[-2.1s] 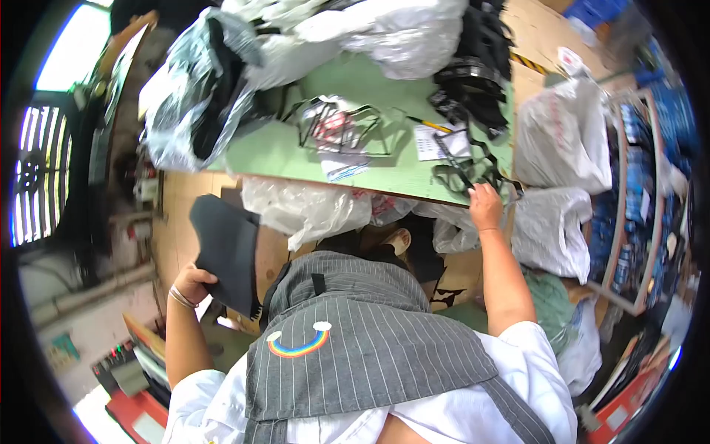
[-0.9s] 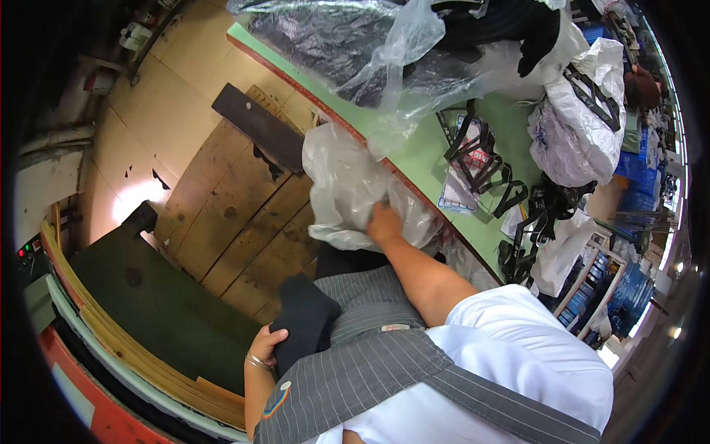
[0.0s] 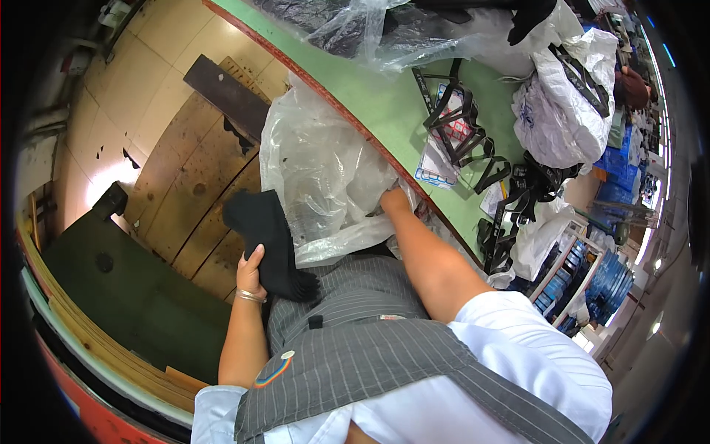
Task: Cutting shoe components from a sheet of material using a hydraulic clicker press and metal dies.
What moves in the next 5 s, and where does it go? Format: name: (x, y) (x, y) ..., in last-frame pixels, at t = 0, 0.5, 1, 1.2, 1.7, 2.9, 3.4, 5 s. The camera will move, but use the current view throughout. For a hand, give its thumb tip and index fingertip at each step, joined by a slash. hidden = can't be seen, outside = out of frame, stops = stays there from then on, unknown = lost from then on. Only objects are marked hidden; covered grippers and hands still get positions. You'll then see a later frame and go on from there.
stack of black cut fabric pieces: (270, 242) (221, 237) (258, 191) (394, 172) (347, 130) (522, 143) (539, 168) (502, 206)
small clear plastic bag: hidden hidden (497, 206) (496, 229) (481, 131) (570, 210) (536, 201) hidden
large translucent plastic bag: (324, 178) (322, 174) (434, 267) (434, 267) (434, 267) hidden hidden hidden
left hand: (262, 247)/(265, 237) (221, 253)/(219, 241) (227, 209)/(263, 174) (382, 165)/(409, 154) (441, 102)/(471, 86) (546, 150)/(562, 137) (531, 180)/(536, 145) (501, 215)/(518, 193)
right hand: (386, 191)/(390, 193) (365, 191)/(362, 196) (548, 241)/(536, 215) (518, 257)/(520, 223) (586, 242)/(578, 231) (488, 320)/(490, 309) (534, 214)/(533, 202) (580, 274)/(579, 247)

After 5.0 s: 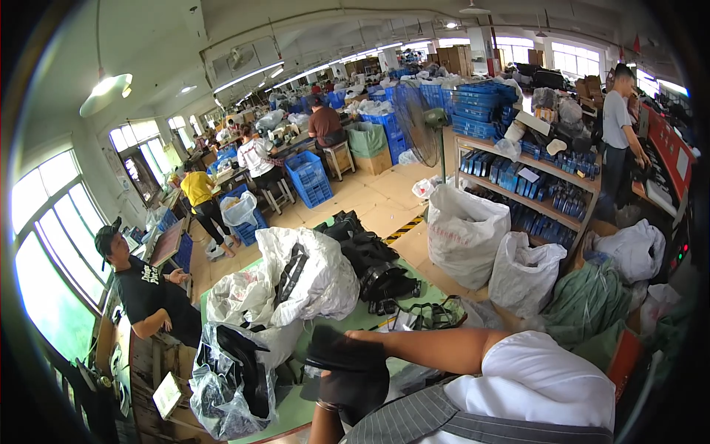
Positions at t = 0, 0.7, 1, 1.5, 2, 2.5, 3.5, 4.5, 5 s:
stack of black cut fabric pieces: (349, 366) (353, 373) (355, 335) (308, 357) (377, 387) (382, 366) (395, 373) (385, 346) (319, 345)
small clear plastic bag: hidden (333, 332) (366, 328) (301, 346) (336, 371) (350, 355) (391, 372) (381, 345) (326, 350)
left hand: (351, 370)/(346, 352) (354, 367)/(353, 352) (355, 357)/(353, 343) (280, 347)/(283, 333) (342, 380)/(337, 376) (318, 391)/(315, 387) (402, 385)/(413, 375) (337, 338)/(346, 338) (362, 359)/(358, 355)
right hand: (331, 355)/(321, 355) (337, 363)/(333, 360) (332, 377)/(330, 376) (362, 380)/(357, 377) (331, 345)/(327, 348) (354, 327)/(351, 313) (364, 352)/(369, 345) (347, 326)/(355, 329) (339, 333)/(346, 338)

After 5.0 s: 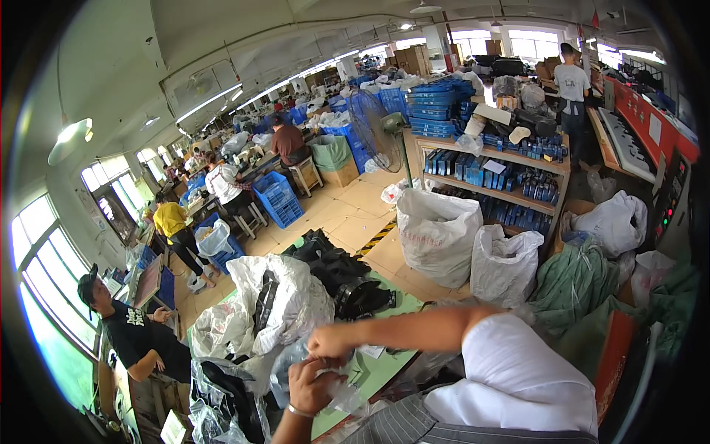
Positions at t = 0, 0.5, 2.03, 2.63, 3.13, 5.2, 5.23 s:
stack of black cut fabric pieces: (294, 372) (358, 395) (346, 406) (339, 397) (334, 393) (299, 393) (298, 393)
small clear plastic bag: (302, 375) (343, 396) (326, 392) (327, 390) (328, 390) (296, 395) (296, 396)
left hand: (338, 381)/(333, 378) (339, 390)/(334, 385) (338, 413)/(333, 399) (344, 418)/(341, 402) (341, 409)/(336, 405) (310, 412)/(280, 402) (310, 414)/(280, 405)
right hand: (312, 358)/(320, 361) (340, 366)/(342, 370) (341, 402)/(335, 394) (350, 404)/(344, 405) (351, 407)/(348, 403) (388, 352)/(391, 350) (386, 361)/(388, 358)

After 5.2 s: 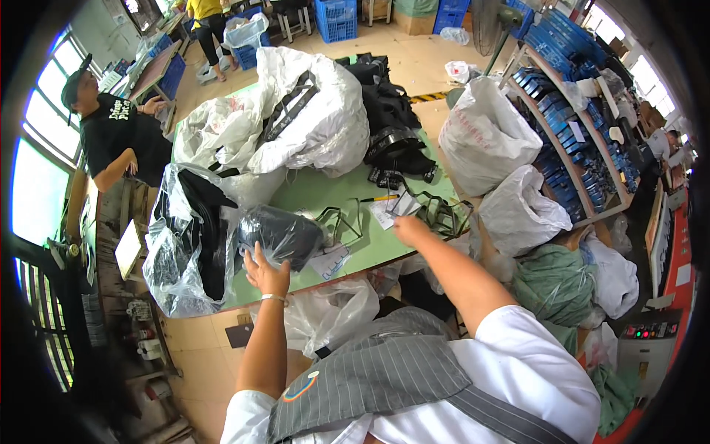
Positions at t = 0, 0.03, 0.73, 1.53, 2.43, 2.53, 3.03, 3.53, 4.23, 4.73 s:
stack of black cut fabric pieces: (282, 235) (280, 236) (279, 246) (286, 287) (283, 240) (278, 238) (301, 209) (286, 214) stops
small clear plastic bag: (277, 238) (277, 238) (273, 249) (278, 291) (278, 245) (274, 243) (297, 213) (284, 221) stops
red and blue label sheets: (328, 255) (328, 255) (328, 255) (328, 255) (342, 265) (346, 270) (398, 251) (378, 221) (330, 224) (336, 240)
metal outline cutting die: (338, 228) (338, 228) (333, 219) (314, 204) (314, 204) (314, 204) (314, 204) hidden hidden hidden
left hand: (286, 264)/(256, 243) (285, 267)/(255, 246) (276, 275)/(277, 277) (281, 318)/(281, 315) (288, 242)/(293, 242) (285, 238)/(291, 237) (316, 224)/(316, 221) (306, 220)/(330, 212) (298, 222)/(308, 218) (312, 240)/(320, 233)
right hand: (397, 228)/(400, 227) (389, 236)/(391, 234) (349, 250)/(348, 250) (353, 246)/(354, 234) (347, 260)/(351, 257) (353, 265)/(355, 261) (430, 256)/(433, 251) (424, 237)/(430, 234) (325, 243)/(316, 223) (336, 256)/(329, 251)

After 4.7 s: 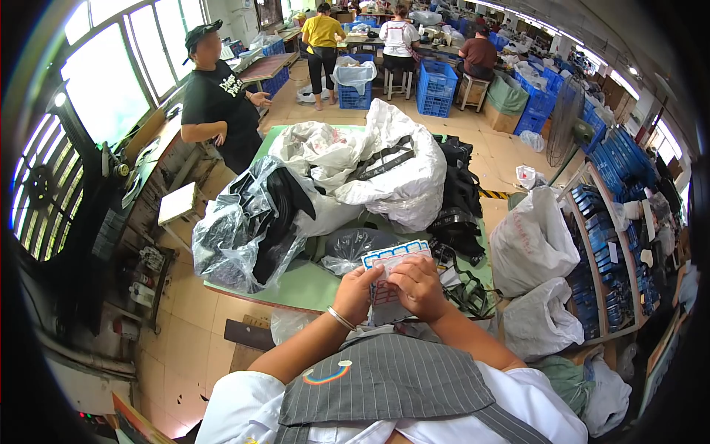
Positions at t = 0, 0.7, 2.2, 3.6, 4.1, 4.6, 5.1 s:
right hand: (393, 286)/(392, 278) (389, 283)/(391, 274) (385, 285)/(386, 278) (389, 284)/(389, 275) (391, 284)/(393, 279) (403, 283)/(406, 276) (406, 288)/(412, 285)

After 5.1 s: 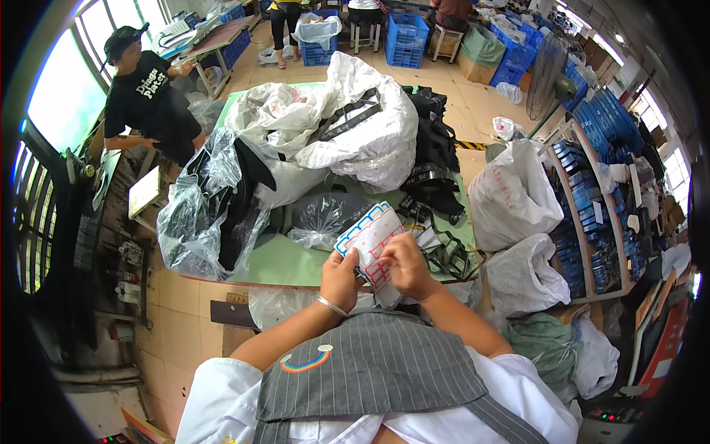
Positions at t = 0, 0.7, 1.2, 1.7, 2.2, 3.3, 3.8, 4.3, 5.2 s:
stack of black cut fabric pieces: (327, 214) (333, 220) (314, 179) (243, 220) (224, 278) (345, 231) (339, 250) (569, 191) hidden
small clear plastic bag: (323, 221) (331, 223) (310, 182) (240, 224) (218, 283) (338, 234) (334, 250) (569, 188) hidden
red and blue label sheets: (375, 249) (422, 272) (386, 260) (372, 249) (339, 248) hidden hidden (382, 234) (367, 225)
left hand: (353, 249)/(359, 243) (324, 256)/(316, 230) (273, 186)/(285, 183) (206, 244)/(217, 229) (194, 308)/(202, 294) (304, 247)/(322, 234) (292, 249)/(307, 250) (350, 257)/(367, 269) (293, 370)/(291, 377)
right hand: (380, 261)/(385, 257) (435, 274)/(461, 248) (398, 261)/(417, 237) (382, 245)/(397, 220) (348, 238)/(368, 221) (364, 229)/(378, 213) (377, 242)/(380, 219) (586, 221)/(588, 218) (363, 258)/(374, 253)

